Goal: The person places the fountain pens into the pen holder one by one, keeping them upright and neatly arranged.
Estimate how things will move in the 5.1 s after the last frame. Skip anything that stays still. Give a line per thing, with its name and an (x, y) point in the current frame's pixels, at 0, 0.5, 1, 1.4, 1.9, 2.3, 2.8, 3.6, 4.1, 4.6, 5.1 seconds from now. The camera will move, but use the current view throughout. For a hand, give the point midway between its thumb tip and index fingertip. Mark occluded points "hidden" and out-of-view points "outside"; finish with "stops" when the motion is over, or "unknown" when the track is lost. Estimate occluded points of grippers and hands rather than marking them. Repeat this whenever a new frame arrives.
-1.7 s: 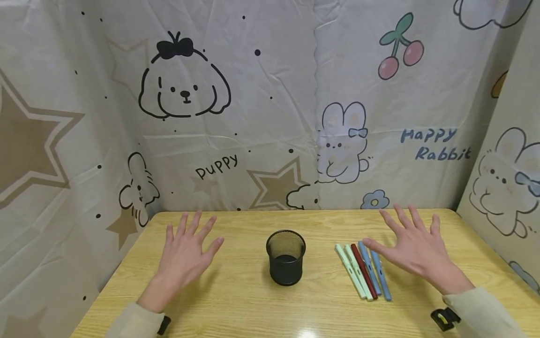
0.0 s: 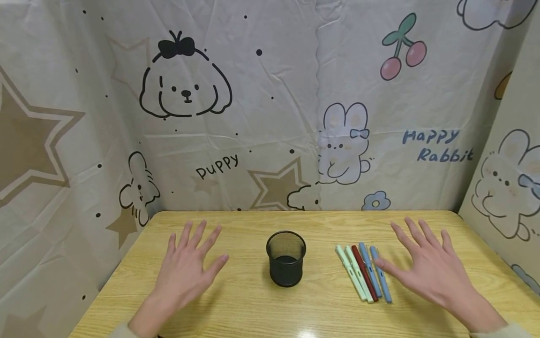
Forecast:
blue fountain pen: (382, 274) (382, 274) (382, 274) (382, 274) (382, 274) (382, 274) (387, 274) (392, 275) (398, 276) (398, 277) (402, 278)
left hand: (226, 239) (233, 244) (254, 247) (266, 247) (274, 247) (278, 248) (280, 249) (283, 249) stops
right hand: (382, 239) (385, 249) (382, 260) (380, 264) (377, 272) (380, 274) (387, 273) (388, 272) (394, 274) stops

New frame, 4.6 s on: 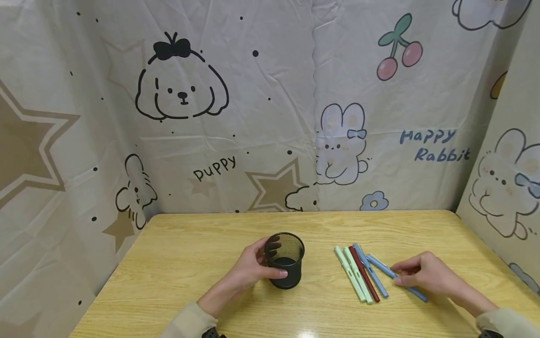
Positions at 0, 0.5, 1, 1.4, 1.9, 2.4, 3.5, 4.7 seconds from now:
blue fountain pen: (397, 277) (401, 278) (400, 278) (401, 277) (405, 277) (396, 265) (358, 247) (323, 226)
right hand: (389, 273) (393, 274) (392, 274) (393, 276) (396, 272) (388, 260) (351, 242) (318, 227)

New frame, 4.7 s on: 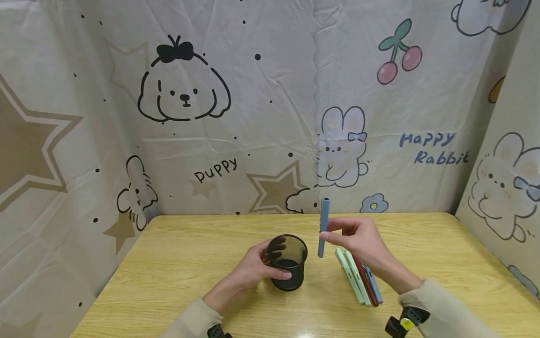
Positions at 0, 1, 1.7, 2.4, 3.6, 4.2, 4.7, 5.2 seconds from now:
blue fountain pen: (324, 228) (294, 228) (289, 238) (286, 242) (281, 254) stops
right hand: (319, 229) (290, 229) (285, 236) (282, 242) (293, 238) (337, 238) (360, 251) (369, 263)

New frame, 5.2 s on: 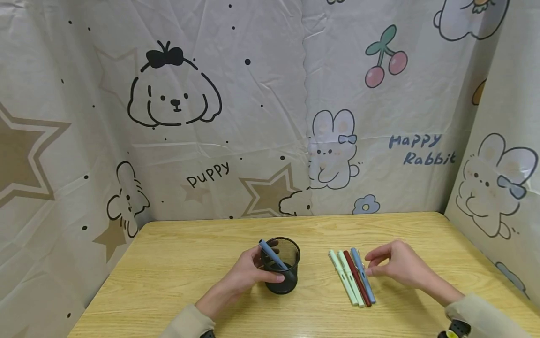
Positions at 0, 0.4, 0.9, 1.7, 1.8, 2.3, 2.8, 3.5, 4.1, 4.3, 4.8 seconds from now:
blue fountain pen: (364, 275) (364, 275) (363, 273) (370, 273) (371, 273) (376, 273) (380, 272) (388, 275) stops
right hand: (362, 264) (361, 271) (360, 273) (363, 272) (363, 272) (370, 273) (373, 273) (377, 273) stops

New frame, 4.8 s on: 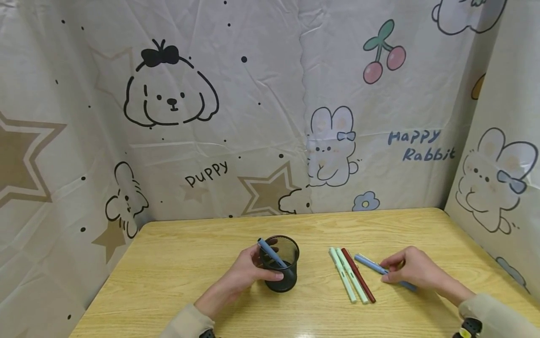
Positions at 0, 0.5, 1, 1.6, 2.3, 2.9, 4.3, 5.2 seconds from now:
blue fountain pen: (385, 272) (385, 273) (386, 273) (384, 272) (380, 264) (368, 260) (331, 247) (305, 230)
right hand: (377, 270) (377, 271) (378, 271) (377, 270) (372, 262) (360, 259) (326, 245) (301, 231)

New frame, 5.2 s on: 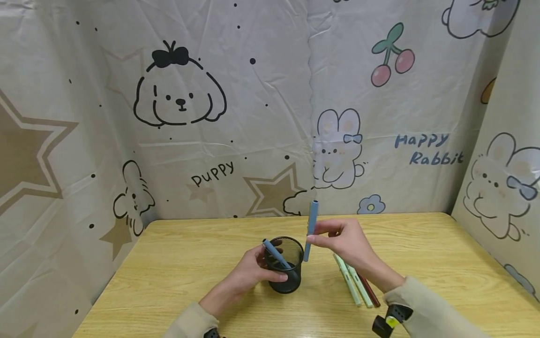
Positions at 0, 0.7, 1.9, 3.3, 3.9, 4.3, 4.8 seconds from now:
blue fountain pen: (310, 232) (295, 229) (287, 245) (276, 259) stops
right hand: (306, 233) (291, 231) (283, 242) (341, 251) (358, 262) (360, 272) (362, 277)

